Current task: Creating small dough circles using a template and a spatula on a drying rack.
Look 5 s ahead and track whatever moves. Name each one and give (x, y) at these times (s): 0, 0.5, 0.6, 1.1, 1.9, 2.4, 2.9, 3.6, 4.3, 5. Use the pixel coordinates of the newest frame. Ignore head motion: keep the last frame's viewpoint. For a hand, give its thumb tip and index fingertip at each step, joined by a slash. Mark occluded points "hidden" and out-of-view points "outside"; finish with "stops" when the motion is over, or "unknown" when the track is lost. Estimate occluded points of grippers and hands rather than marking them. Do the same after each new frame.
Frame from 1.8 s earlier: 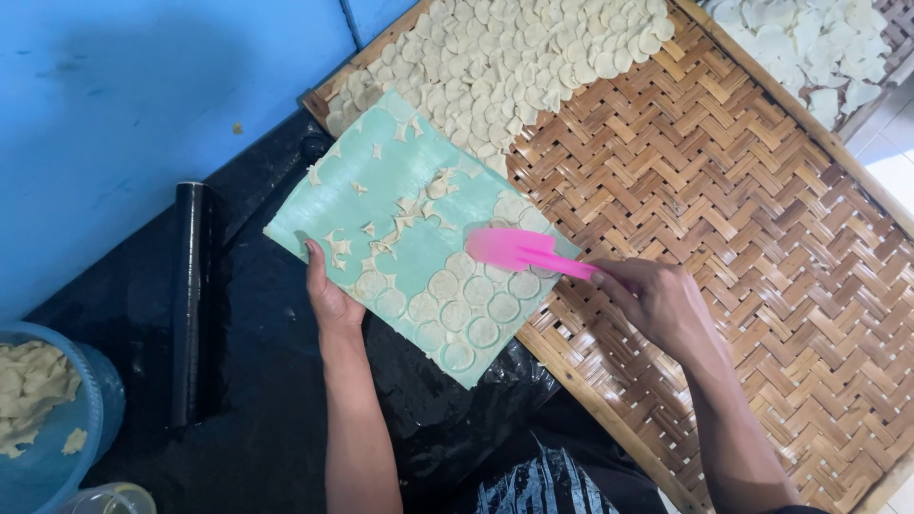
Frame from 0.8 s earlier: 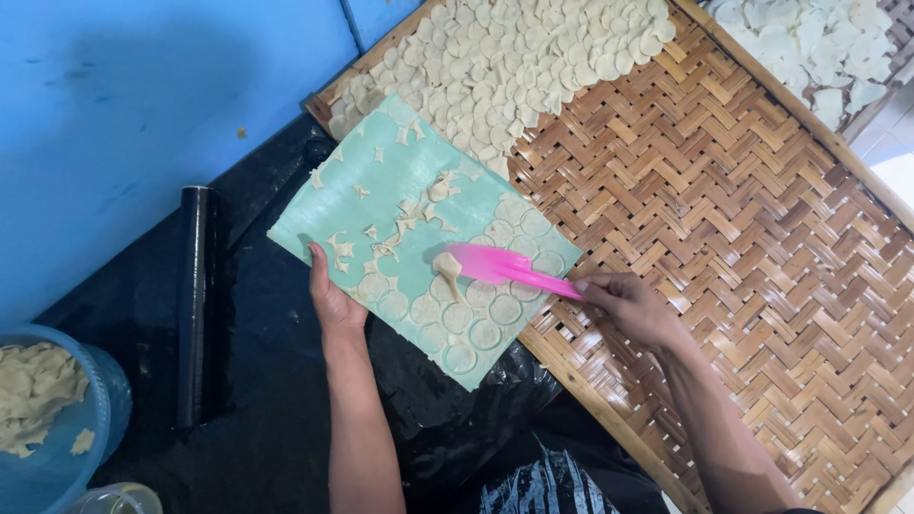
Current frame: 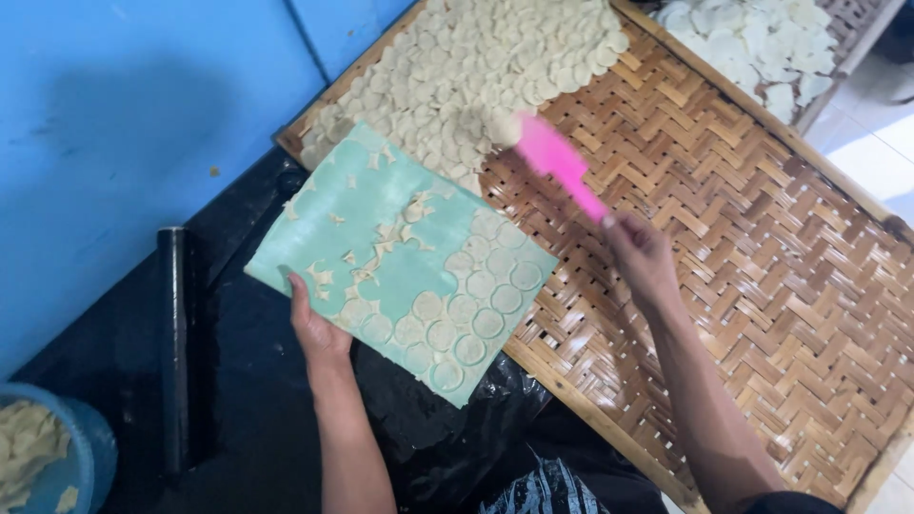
pink plastic spatula: (560, 163) (652, 56) (648, 55) (664, 45) (450, 308) (434, 314) (415, 314) (414, 312) (423, 303) (420, 313)
small dough circle: (504, 128) (621, 15) (615, 17) hidden hidden hidden hidden hidden hidden hidden
small dough circle: (357, 311) (354, 311) (354, 312) (351, 312) (359, 330) stops
small dough circle: (377, 328) (375, 328) (375, 329) (371, 330) (383, 344) stops
left hand: (291, 275)/(310, 253) (288, 275)/(306, 253) (288, 277)/(307, 255) (293, 276)/(308, 252) (282, 340)/(328, 300) stops
right hand: (606, 222)/(596, 225) (666, 108)/(666, 111) (663, 105)/(663, 109) (673, 125)/(679, 100) (525, 340)/(515, 321) (506, 339)/(494, 321) (484, 334)/(476, 319) (484, 331)/(473, 316) (492, 323)/(488, 307) (494, 323)/(487, 322)

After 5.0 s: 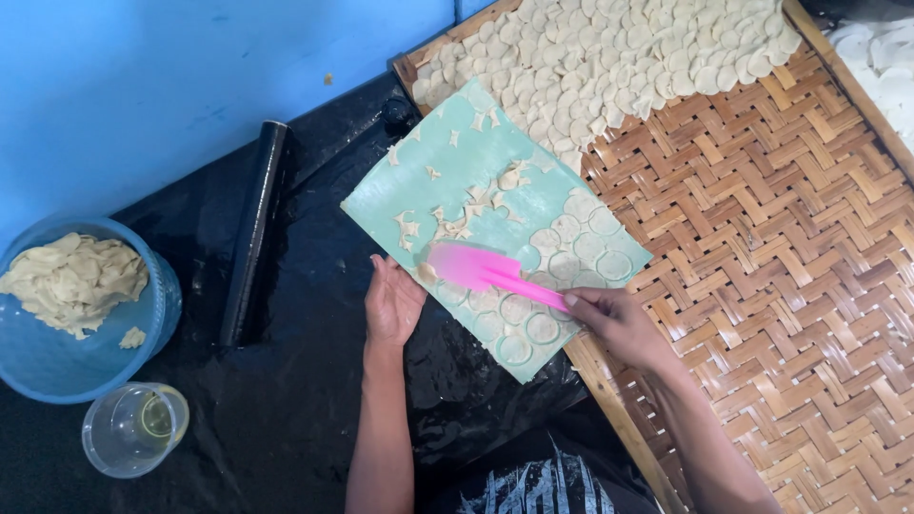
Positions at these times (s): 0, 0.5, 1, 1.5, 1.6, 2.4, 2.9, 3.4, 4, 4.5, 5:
pink plastic spatula: (496, 273) (509, 267) (490, 278) (487, 275) (489, 273) (491, 273) (505, 250) (509, 268) (491, 268) (505, 264) (482, 315)
small dough circle: (427, 271) (432, 267) (424, 266) (416, 264) (423, 261) (425, 257) (428, 253) (428, 253) (417, 250) (424, 247) (431, 244)
left hand: (371, 254)/(415, 229) (370, 254)/(415, 229) (371, 252)/(414, 228) (392, 272)/(402, 265) (399, 260)/(410, 247) (407, 263)/(414, 243) (407, 262)/(417, 240) (406, 262)/(416, 238) (403, 262)/(417, 230) (406, 265)/(418, 235) (416, 264)/(420, 234)
right hand: (568, 306)/(559, 303) (576, 301)/(573, 285) (560, 308)/(550, 306) (558, 305)/(544, 309) (556, 307)/(544, 305) (557, 306)/(542, 308) (564, 302)/(556, 293) (573, 316)/(567, 299) (554, 313)/(540, 322) (568, 311)/(563, 300) (557, 338)/(550, 345)

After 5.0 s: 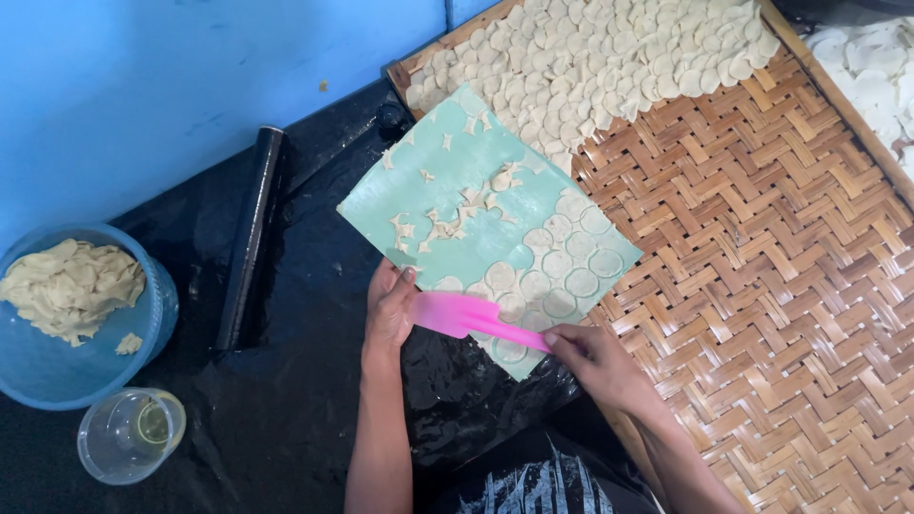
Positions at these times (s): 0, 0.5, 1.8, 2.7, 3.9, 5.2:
pink plastic spatula: (477, 318) (486, 274) (864, 82) (846, 82) (853, 100) (675, 228)
small dough circle: (426, 248) (432, 245) (870, 15) (827, 27) (844, 33) hidden
small dough circle: (448, 287) (451, 291) (468, 286) (472, 286) (471, 287) (486, 308)
small dough circle: (500, 276) hidden (520, 273) (523, 274) (523, 275) (523, 264)
left hand: (411, 268)/(415, 239) (412, 277)/(417, 237) (424, 261)/(428, 223) (426, 260)/(429, 223) (427, 263)/(431, 225) (441, 297)/(453, 276)
right hand: (551, 341)/(545, 348) (547, 322)/(532, 328) (830, 168)/(847, 143) (837, 162)/(856, 141) (838, 170)/(855, 153) (691, 322)/(686, 310)

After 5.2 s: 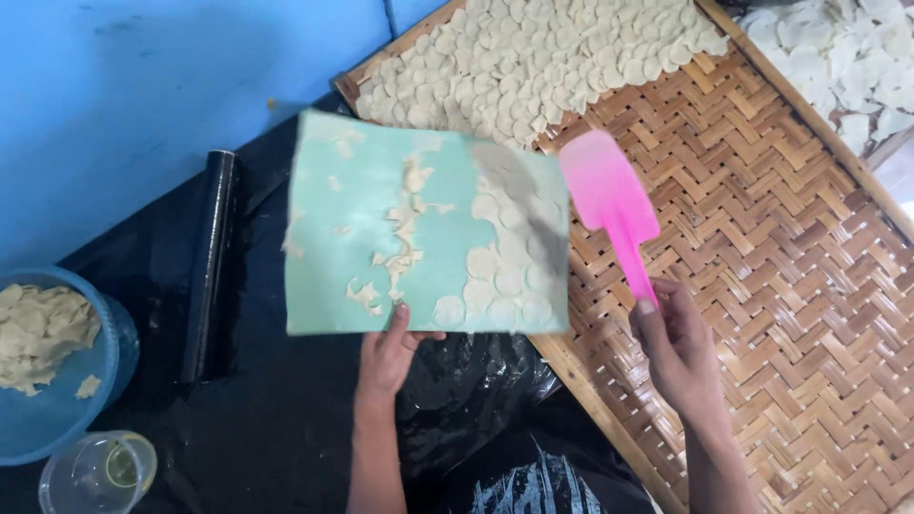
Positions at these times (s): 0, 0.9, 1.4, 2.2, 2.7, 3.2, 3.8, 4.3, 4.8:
mint green template sheet: (427, 231) (374, 257) (375, 258) (376, 260) (369, 264) (429, 238) (451, 245) stops
pink plastic spatula: (618, 214) (516, 296) (509, 300) (513, 301) (540, 271) (729, 161) (764, 95) (789, 81) (766, 90)
small dough circle: (450, 310) (452, 294) (451, 294) (451, 295) (491, 248) (706, 107) (752, 40) (754, 35) hidden
small dough circle: (481, 263) (440, 241) (439, 241) (440, 242) (444, 244) (513, 243) (524, 248) stops
left hand: (403, 303)/(415, 281) (430, 322)/(456, 321) (428, 322)/(455, 318) (431, 324)/(456, 321) (434, 329)/(459, 325) (472, 320)/(502, 327) (475, 316)/(503, 321) stops
right hand: (642, 303)/(637, 292) (574, 345)/(563, 314) (572, 347)/(556, 333) (575, 344)/(562, 322) (603, 327)/(582, 312) (752, 242)/(733, 226) (777, 157)/(764, 144) (791, 155)/(804, 125) (763, 153)/(771, 138)

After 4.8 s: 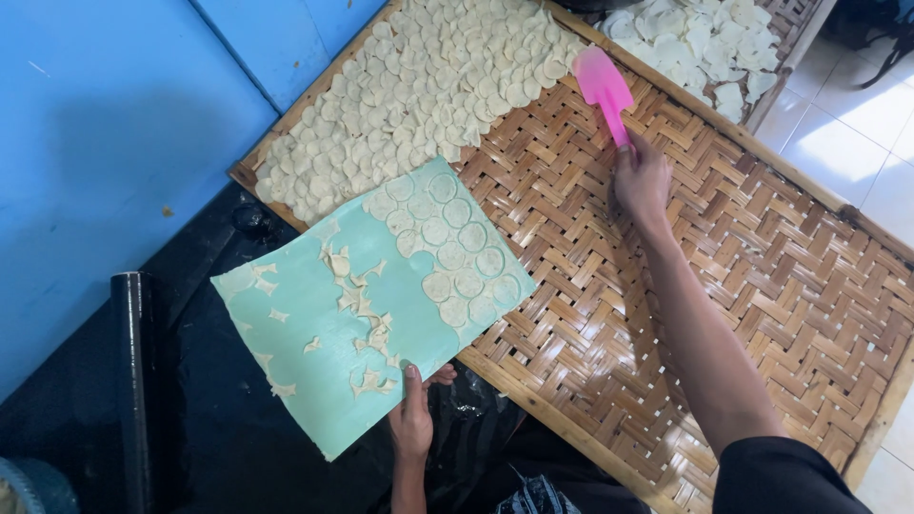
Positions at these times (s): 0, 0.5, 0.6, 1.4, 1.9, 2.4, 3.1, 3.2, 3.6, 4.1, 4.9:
pink plastic spatula: (608, 93) (618, 130) (622, 138) (504, 283) (487, 278) (502, 288) (504, 293) (497, 288) (499, 281) (495, 287) (570, 160)
small dough circle: (437, 287) (436, 287) (435, 288) (439, 289) (440, 288) (440, 288) (438, 288) (436, 288) (438, 287) (436, 288) (529, 131)
right hand: (624, 146)/(628, 131) (637, 189)/(632, 175) (637, 198)/(632, 186) (561, 320)/(555, 296) (542, 316)/(533, 289) (560, 326)/(555, 306) (560, 329)/(556, 311) (553, 325)/(549, 306) (558, 320)/(553, 296) (556, 324)/(549, 306) (604, 219)/(600, 211)

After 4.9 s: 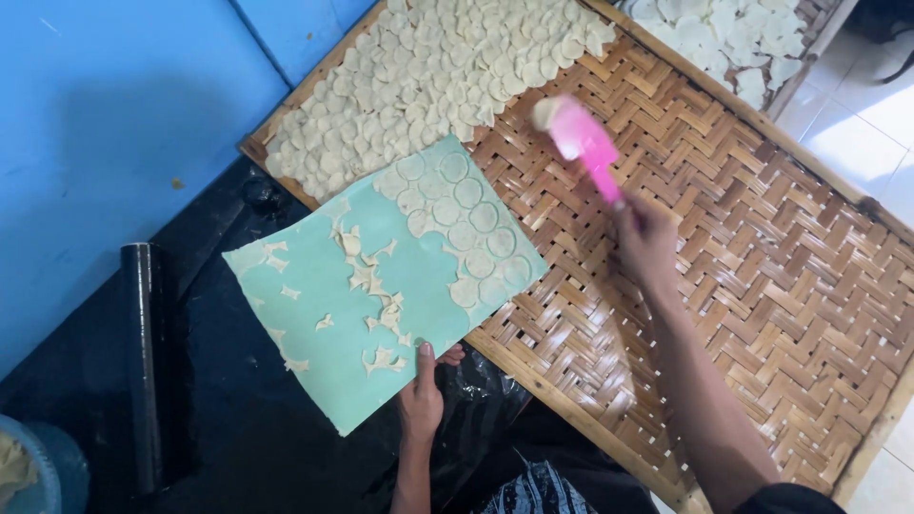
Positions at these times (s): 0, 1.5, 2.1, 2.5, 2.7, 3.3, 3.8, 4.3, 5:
pink plastic spatula: (587, 146) (526, 285) (509, 291) (520, 291) (532, 300) (512, 281) (488, 259) (542, 295) (526, 297)
right hand: (619, 208)/(614, 200) (585, 336)/(581, 308) (569, 344)/(557, 315) (593, 346)/(577, 310) (606, 355)/(589, 317) (590, 328)/(569, 294) (557, 301)/(543, 273) (608, 340)/(600, 312) (591, 329)/(584, 313)

